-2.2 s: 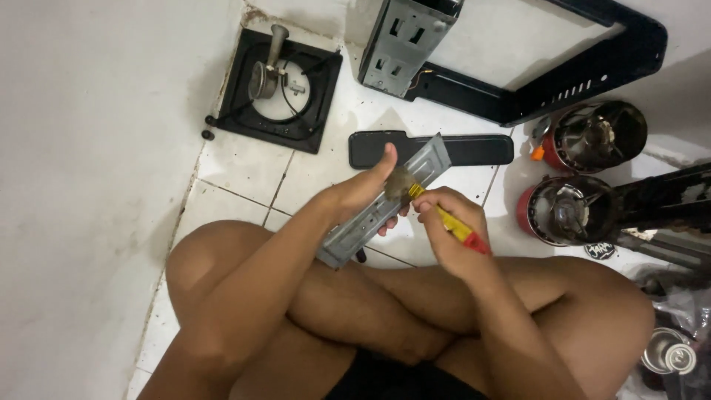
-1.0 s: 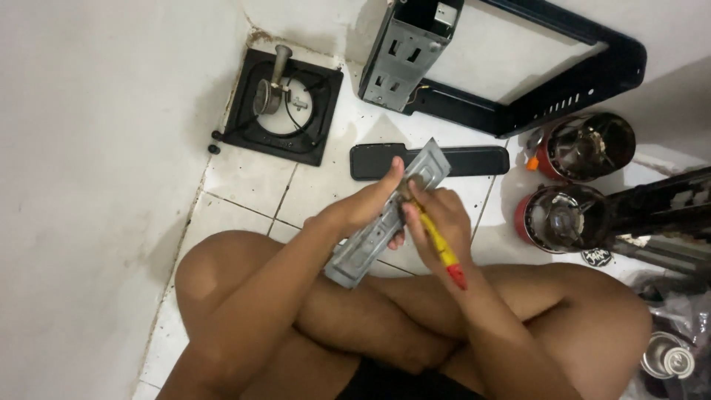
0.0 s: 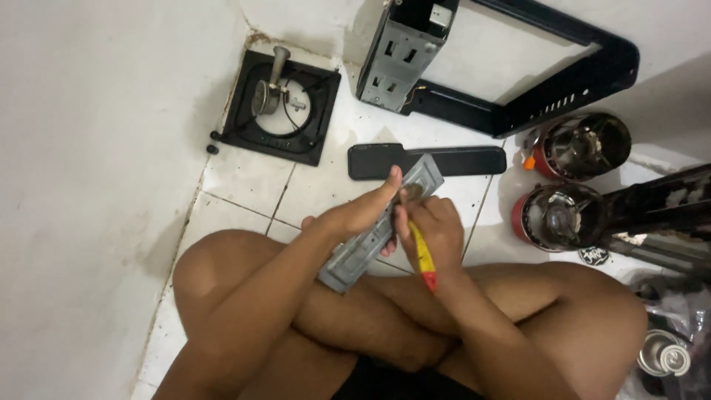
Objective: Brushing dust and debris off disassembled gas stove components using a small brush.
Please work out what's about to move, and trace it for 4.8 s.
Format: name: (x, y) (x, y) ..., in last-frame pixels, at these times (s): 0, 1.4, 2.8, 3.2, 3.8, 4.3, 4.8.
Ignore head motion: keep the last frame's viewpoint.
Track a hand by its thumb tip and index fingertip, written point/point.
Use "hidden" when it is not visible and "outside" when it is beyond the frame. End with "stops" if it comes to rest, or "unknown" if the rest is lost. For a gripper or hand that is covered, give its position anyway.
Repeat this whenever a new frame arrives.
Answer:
gray rectangular metal plate: (380, 224) (384, 224) (382, 227) (388, 226) (393, 227) (401, 217) (397, 202)
small yellow brush with red tip: (421, 244) (429, 236) (438, 235) (443, 238) (446, 250) (507, 198) (499, 223)
left hand: (389, 162)/(408, 213) (387, 162)/(406, 216) (380, 163)/(407, 214) (385, 164)/(415, 216) (397, 170)/(413, 227) (404, 157)/(420, 219) (397, 149)/(422, 198)
right hand: (399, 209)/(401, 203) (408, 205)/(423, 183) (414, 192)/(408, 196) (418, 189)/(412, 190) (416, 197)/(413, 196) (489, 167)/(486, 164) (473, 174)/(485, 161)

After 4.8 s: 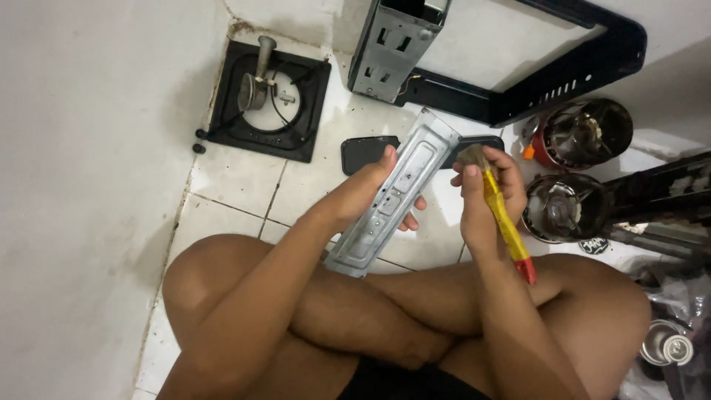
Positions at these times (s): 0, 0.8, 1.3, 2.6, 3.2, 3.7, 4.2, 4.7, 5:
gray rectangular metal plate: (392, 194) (391, 191) (397, 197) (397, 207) (398, 206) (390, 193) (345, 150) (327, 130) (327, 129)
small yellow brush with red tip: (499, 213) (468, 223) (503, 195) (484, 218) (497, 201) (469, 221) (433, 223) (469, 215) (439, 200)
left hand: (391, 138)/(418, 188) (383, 145)/(404, 171) (413, 156)/(427, 187) (402, 174)/(387, 214) (401, 168)/(390, 213) (377, 158)/(378, 198) (311, 110)/(351, 126) (282, 98)/(324, 104) (275, 97)/(315, 91)
right hand: (471, 162)/(484, 148) (422, 182)/(420, 176) (442, 169)/(443, 161) (420, 195)/(425, 198) (430, 180)/(435, 180) (406, 202)/(413, 204) (379, 225)/(387, 226) (407, 210)/(409, 210) (405, 211)/(394, 197)

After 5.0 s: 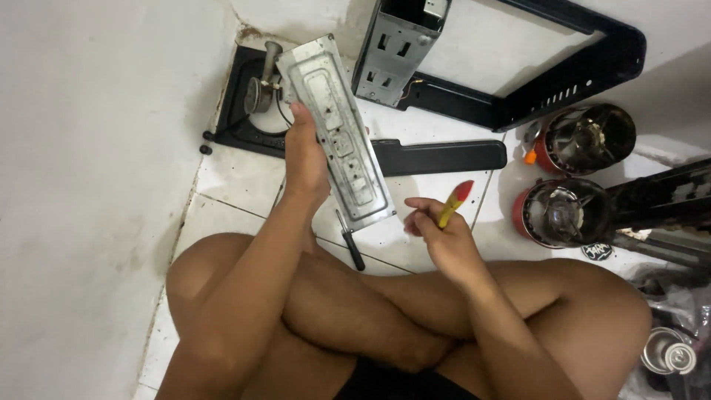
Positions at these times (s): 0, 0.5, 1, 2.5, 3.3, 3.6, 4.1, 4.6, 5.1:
gray rectangular metal plate: (341, 138) (347, 138) (378, 114) (371, 115) (368, 115) (359, 113) (362, 111) (405, 120) (458, 139)
small yellow brush with red tip: (450, 208) (443, 195) (477, 184) (465, 220) (450, 262) (442, 226) (429, 210) (428, 184) (497, 163)
left hand: (293, 108)/(330, 102) (306, 93)/(323, 94) (400, 145)/(416, 141) (361, 131)/(411, 164) (336, 138)/(399, 158) (318, 134)/(398, 148) (321, 127)/(408, 149) (369, 142)/(422, 157) (411, 173)/(426, 200)
right hand: (416, 218)/(405, 204) (398, 218)/(396, 219) (427, 200)/(418, 203) (415, 203)/(425, 202) (397, 223)/(401, 217) (398, 224)/(390, 236) (411, 215)/(400, 206) (432, 199)/(427, 164) (499, 171)/(490, 152)

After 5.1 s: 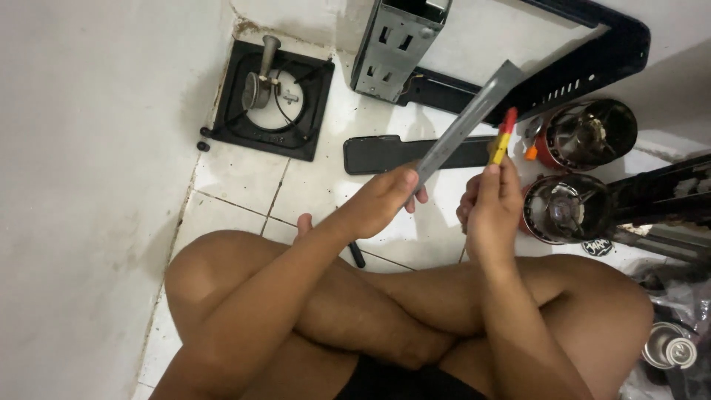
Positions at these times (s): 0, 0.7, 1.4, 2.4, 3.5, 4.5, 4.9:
gray rectangular metal plate: (458, 133) (222, 102) (214, 190) (219, 189) outside outside outside
small yellow brush with red tip: (497, 158) (496, 171) (486, 168) (454, 176) (436, 266) (420, 381) outside
left hand: (409, 168)/(424, 196) (232, 154)/(187, 127) (221, 218)/(181, 200) (208, 217)/(194, 201) outside outside outside
right hand: (499, 166)/(489, 147) (498, 169)/(487, 152) (486, 168)/(474, 155) (445, 189)/(442, 173) (431, 281)/(427, 268) (399, 397)/(397, 371) outside

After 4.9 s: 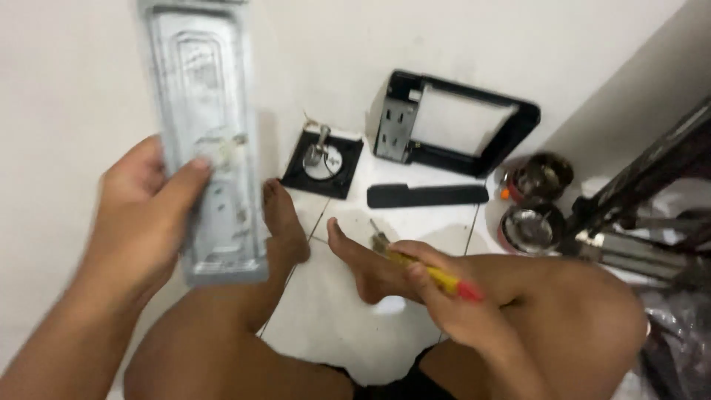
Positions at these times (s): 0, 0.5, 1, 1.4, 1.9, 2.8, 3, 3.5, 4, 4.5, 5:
gray rectangular metal plate: (211, 144) (321, 151) (343, 156) (355, 163) (341, 177) (345, 171) (344, 171) (340, 170) (339, 172) stops
small yellow brush with red tip: (431, 273) (415, 204) (382, 156) (387, 154) (386, 149) (389, 159) (387, 155) (384, 157) stops
left hand: (198, 169)/(210, 147) (327, 163)/(321, 154) (338, 156)/(343, 157) (272, 133)/(335, 147) (325, 175)/(334, 164) (328, 168)/(335, 163) (328, 169)/(335, 164) (324, 168)/(330, 162) (324, 167)/(330, 165) stops
right hand: (412, 271)/(395, 254) (409, 195)/(396, 193) (369, 154)/(371, 157) (371, 158)/(378, 161) (377, 149)/(368, 146) (380, 160)/(378, 159) (385, 149)/(381, 153) (385, 150)/(377, 156) (380, 158)/(374, 162) stops

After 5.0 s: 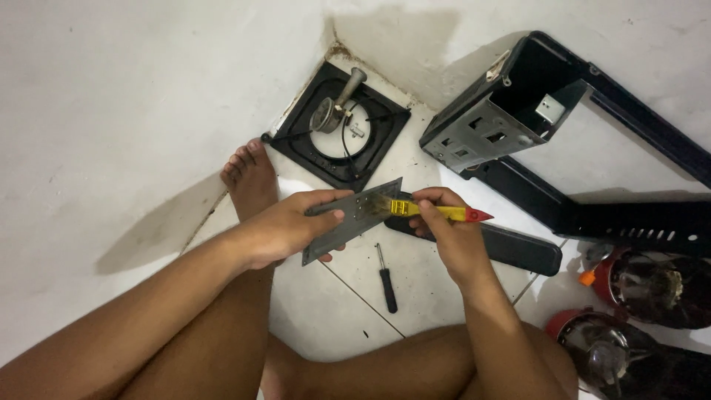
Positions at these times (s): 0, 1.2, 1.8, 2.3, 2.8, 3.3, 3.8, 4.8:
gray rectangular metal plate: (352, 219) (352, 222) (352, 221) (352, 219) (364, 218) (382, 233) (392, 234) (355, 213)
small yellow brush with red tip: (430, 210) (426, 213) (427, 212) (433, 208) (454, 207) (432, 225) (425, 216) (418, 226)
left hand: (339, 211)/(346, 193) (343, 213)/(346, 199) (345, 215)/(346, 200) (331, 228)/(347, 197) (322, 239)/(357, 220) (324, 266)/(363, 266) (356, 226)/(354, 135) (353, 207)/(346, 223)
right hand: (422, 201)/(412, 199) (419, 205)/(409, 200) (420, 206)/(414, 199) (428, 198)/(422, 192) (441, 198)/(441, 194) (411, 220)/(406, 218) (409, 220)/(403, 215) (423, 204)/(402, 207)

